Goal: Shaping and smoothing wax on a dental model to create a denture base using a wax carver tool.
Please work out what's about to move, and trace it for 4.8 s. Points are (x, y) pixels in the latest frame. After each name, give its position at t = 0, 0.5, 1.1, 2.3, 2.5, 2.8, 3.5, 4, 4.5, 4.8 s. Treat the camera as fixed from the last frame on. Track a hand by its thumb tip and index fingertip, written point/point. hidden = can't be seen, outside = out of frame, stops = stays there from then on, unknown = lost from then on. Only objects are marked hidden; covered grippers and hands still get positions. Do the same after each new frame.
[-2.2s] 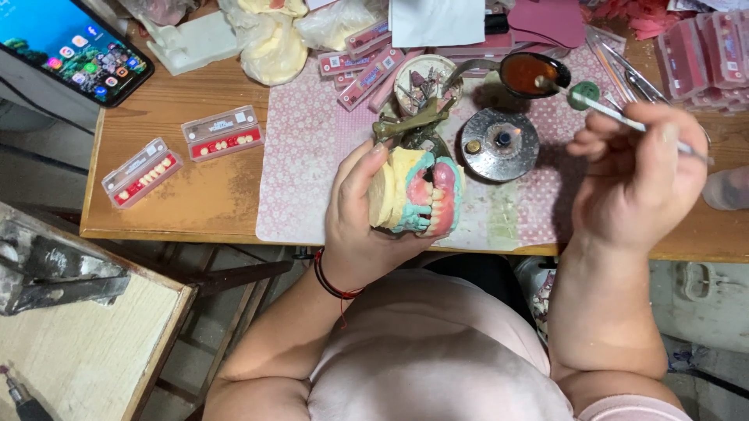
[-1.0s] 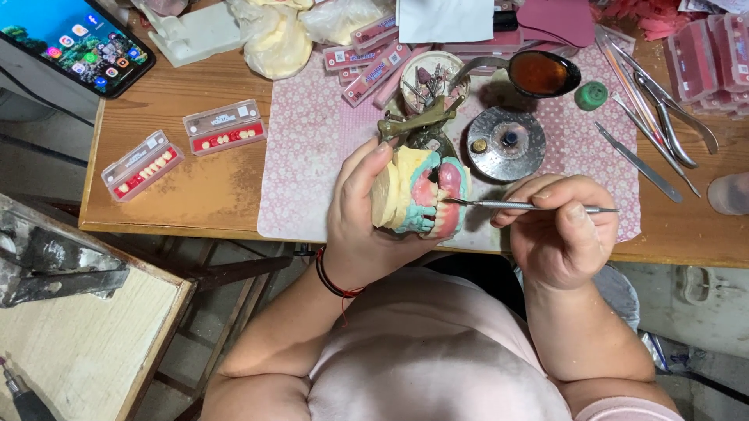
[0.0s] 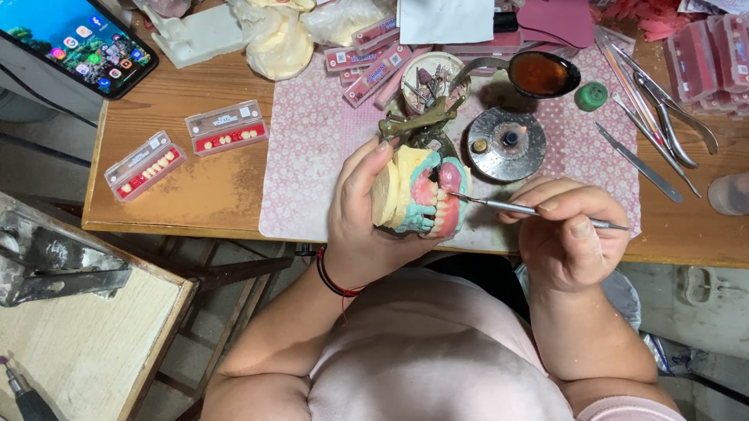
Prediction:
metal wax carver: (538, 212) (541, 213) (542, 213) (629, 114) (628, 111) (562, 179) (526, 201) (528, 220) (528, 225) (535, 223)
left hand: (448, 225)/(383, 152) (446, 224)/(383, 153) (445, 232)/(379, 149) (443, 234)/(372, 145) (443, 233)/(372, 146) (442, 236)/(372, 146) stops
right hand: (570, 223)/(543, 214) (575, 226)/(550, 215) (575, 227)/(550, 218) (658, 104)/(625, 102) (666, 106)/(631, 103) (609, 177)/(571, 176) (555, 206)/(531, 198) (556, 226)/(529, 219) (555, 234)/(530, 226) (562, 230)/(538, 225)

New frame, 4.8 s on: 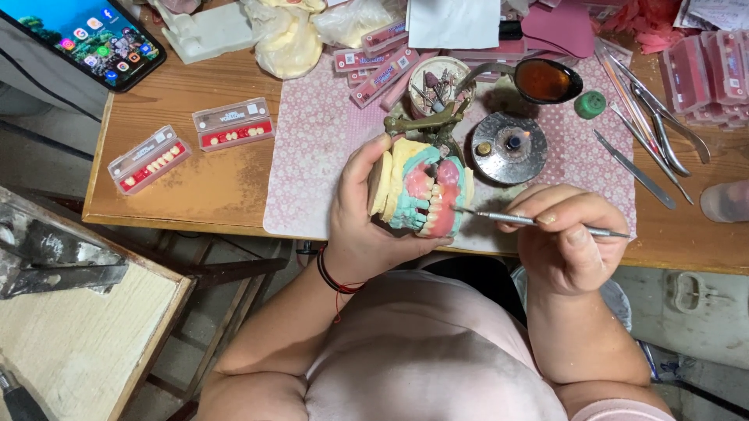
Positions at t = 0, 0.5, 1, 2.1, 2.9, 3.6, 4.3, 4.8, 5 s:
metal wax carver: (540, 222) (545, 222) (624, 123) (538, 212) (537, 220) (544, 221) (540, 218) (535, 209) (535, 206)
right hand: (566, 230)/(542, 225) (570, 231)/(545, 224) (662, 120)/(627, 116) (573, 218)/(539, 209) (566, 227)/(540, 221) (574, 228)/(549, 223) (570, 229)/(542, 221) (572, 224)/(536, 207) (569, 221)/(534, 202)

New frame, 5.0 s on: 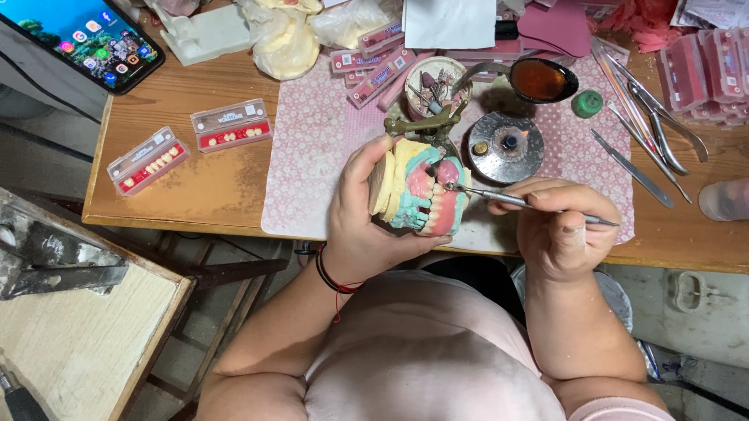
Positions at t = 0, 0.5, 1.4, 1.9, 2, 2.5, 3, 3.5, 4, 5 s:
metal wax carver: (531, 205) (544, 209) (528, 210) (522, 214) (525, 211) (576, 180) (619, 122) (592, 165) (540, 205) (535, 204)
left hand: (443, 232)/(381, 143) (443, 235)/(382, 144) (441, 235)/(379, 142) (443, 232)/(378, 142) (443, 235)/(380, 142) (442, 233)/(379, 143) (447, 231)/(388, 147) (450, 228)/(396, 151) (450, 232)/(392, 147) (451, 235)/(390, 148)
right hand: (564, 220)/(530, 201) (593, 210)/(555, 206) (562, 205)/(537, 207) (556, 211)/(527, 211) (562, 208)/(531, 207) (616, 176)/(586, 178) (647, 112)/(612, 111) (634, 163)/(595, 158) (575, 212)/(542, 202) (567, 212)/(538, 203)

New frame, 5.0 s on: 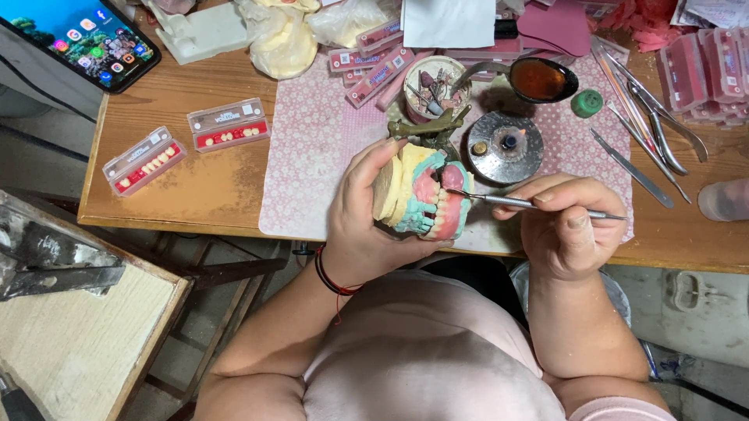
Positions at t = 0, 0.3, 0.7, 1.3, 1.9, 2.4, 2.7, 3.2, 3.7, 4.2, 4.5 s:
metal wax carver: (535, 205) (536, 203) (590, 169) (635, 128) (627, 126) (545, 202) (539, 206) (537, 210) (548, 205) (541, 206) (540, 204)
right hand: (568, 213)/(538, 204) (570, 212)/(541, 201) (642, 172)/(604, 170) (674, 123)/(641, 122) (670, 127)/(637, 123) (586, 206)/(555, 200) (571, 213)/(548, 206) (572, 218)/(544, 213) (597, 216)/(556, 207) (582, 222)/(545, 208) (580, 219)/(545, 205)

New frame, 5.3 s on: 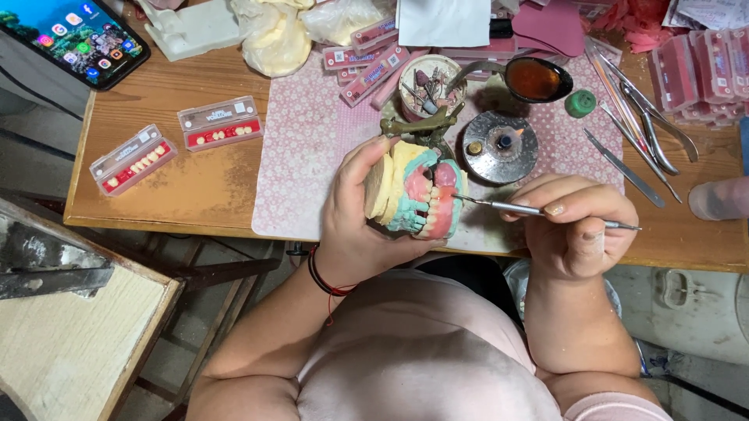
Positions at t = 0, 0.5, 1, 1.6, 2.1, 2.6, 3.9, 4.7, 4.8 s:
metal wax carver: (544, 213) (540, 223) (544, 219) (544, 221) (543, 225) (542, 227) (596, 150) stops
right hand: (585, 228)/(552, 216) (576, 240)/(545, 228) (581, 235)/(550, 224) (581, 237)/(552, 227) (579, 240)/(548, 230) (583, 239)/(548, 230) (631, 136)/(601, 147) (633, 139)/(604, 149) (634, 147)/(607, 154)

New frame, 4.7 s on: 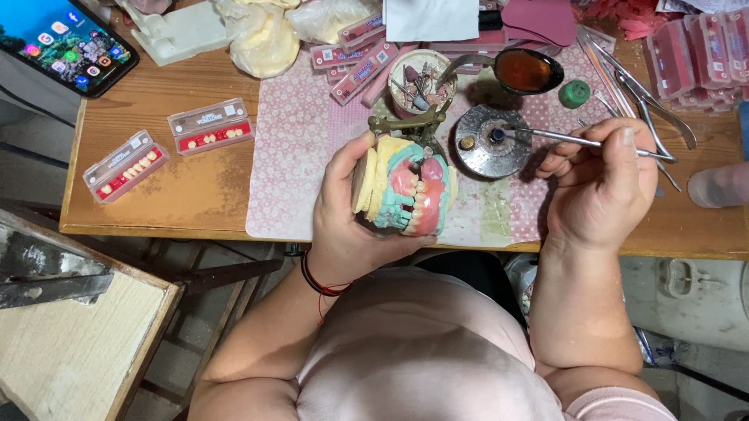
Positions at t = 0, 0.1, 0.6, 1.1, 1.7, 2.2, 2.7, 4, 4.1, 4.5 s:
metal wax carver: (588, 143) (588, 147) (513, 205) (514, 213) (508, 211) (511, 203) (513, 198) (509, 207) (509, 215) (511, 216)
right hand: (624, 128)/(596, 140) (625, 137)/(598, 145) (557, 200)/(521, 203) (555, 212)/(519, 211) (545, 202)/(516, 208) (546, 190)/(519, 198) (551, 184)/(523, 193) (553, 208)/(517, 203) (551, 218)/(513, 211) (552, 220)/(519, 215)

